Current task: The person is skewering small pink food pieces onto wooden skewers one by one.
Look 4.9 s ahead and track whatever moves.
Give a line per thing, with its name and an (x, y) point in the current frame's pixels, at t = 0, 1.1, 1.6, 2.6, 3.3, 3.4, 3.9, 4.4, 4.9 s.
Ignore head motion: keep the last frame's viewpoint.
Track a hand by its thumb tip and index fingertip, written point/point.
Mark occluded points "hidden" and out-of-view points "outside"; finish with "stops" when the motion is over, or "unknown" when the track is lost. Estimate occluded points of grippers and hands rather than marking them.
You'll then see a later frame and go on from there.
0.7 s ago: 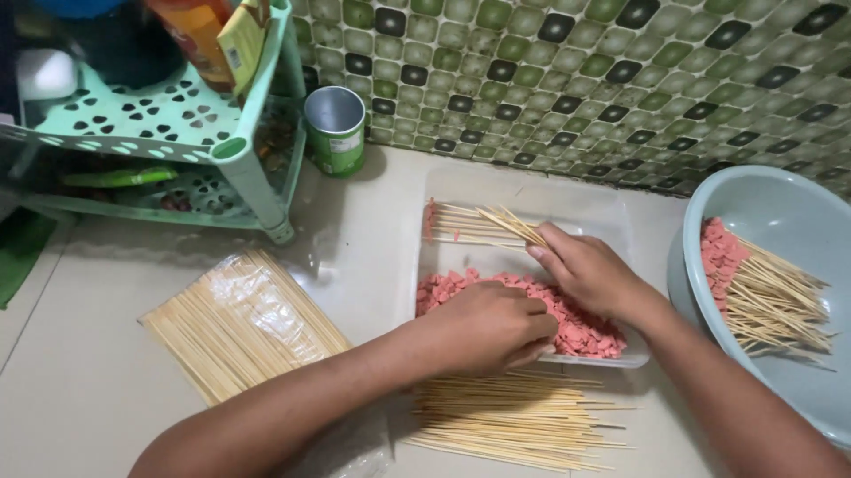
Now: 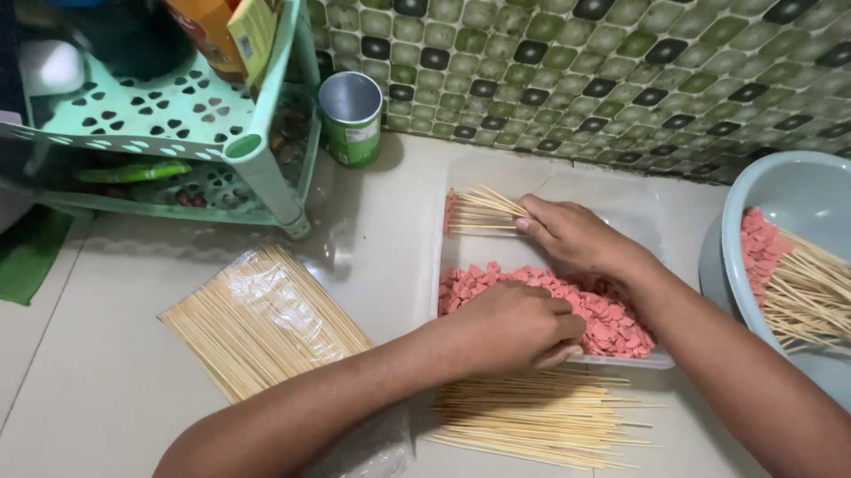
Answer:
small bunch of wooden skewers: (516, 210) (514, 214) (514, 208) (508, 222) (509, 208) (517, 202) (563, 257) (558, 254) (571, 241)
left hand: (570, 351)/(562, 340) (569, 350)/(560, 338) (569, 347)/(557, 337) (567, 344)/(555, 335) (567, 345)/(550, 333) (566, 331)/(557, 316) (511, 312)/(532, 301) (518, 315)/(527, 309) (560, 296)/(557, 283)
right hand: (520, 223)/(525, 228) (524, 225)/(530, 222) (523, 224)/(528, 221) (511, 239)/(507, 232) (516, 228)/(512, 215) (522, 220)/(520, 207) (575, 275)/(558, 263) (575, 275)/(554, 256) (584, 264)/(562, 239)

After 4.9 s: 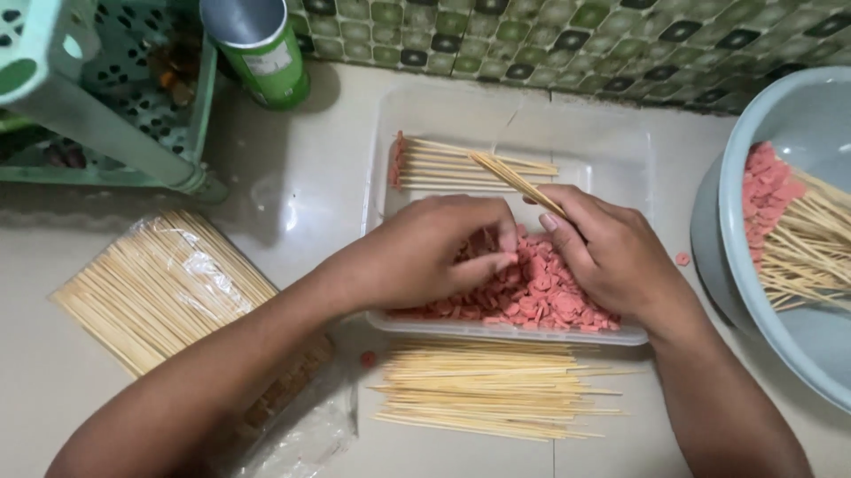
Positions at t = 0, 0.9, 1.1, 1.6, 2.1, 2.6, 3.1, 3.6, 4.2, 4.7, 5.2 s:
small bunch of wooden skewers: (532, 193) (562, 192) (560, 194) (564, 190) (564, 193) (564, 198) (566, 194) (566, 190) (545, 188) (506, 159) (480, 133)
single wooden skewer: hidden (547, 188) (545, 188) (548, 186) (549, 192) (551, 196) (554, 198) (550, 201) (524, 201) (463, 171) hidden
small pink food slice: (512, 258) (482, 150) (481, 148) (483, 148) (488, 159) (489, 168) (495, 166) (489, 165) (463, 176) (390, 163) hidden
left hand: (508, 263)/(507, 247) (472, 160)/(473, 148) (473, 165)/(471, 147) (484, 168)/(488, 132) (490, 179)/(490, 142) (494, 187)/(491, 153) (485, 163)/(488, 139) (480, 159)/(480, 156) (530, 304)/(528, 283) (534, 314)/(518, 296) (531, 302)/(506, 293)
right hand: (546, 220)/(522, 190) (571, 214)/(568, 201) (571, 216)/(567, 204) (569, 216)/(568, 209) (566, 218)/(567, 211) (567, 218)/(565, 211) (572, 216)/(568, 212) (570, 211)/(565, 207) (557, 216)/(548, 214) (517, 180)/(526, 187) (485, 155)/(499, 168)

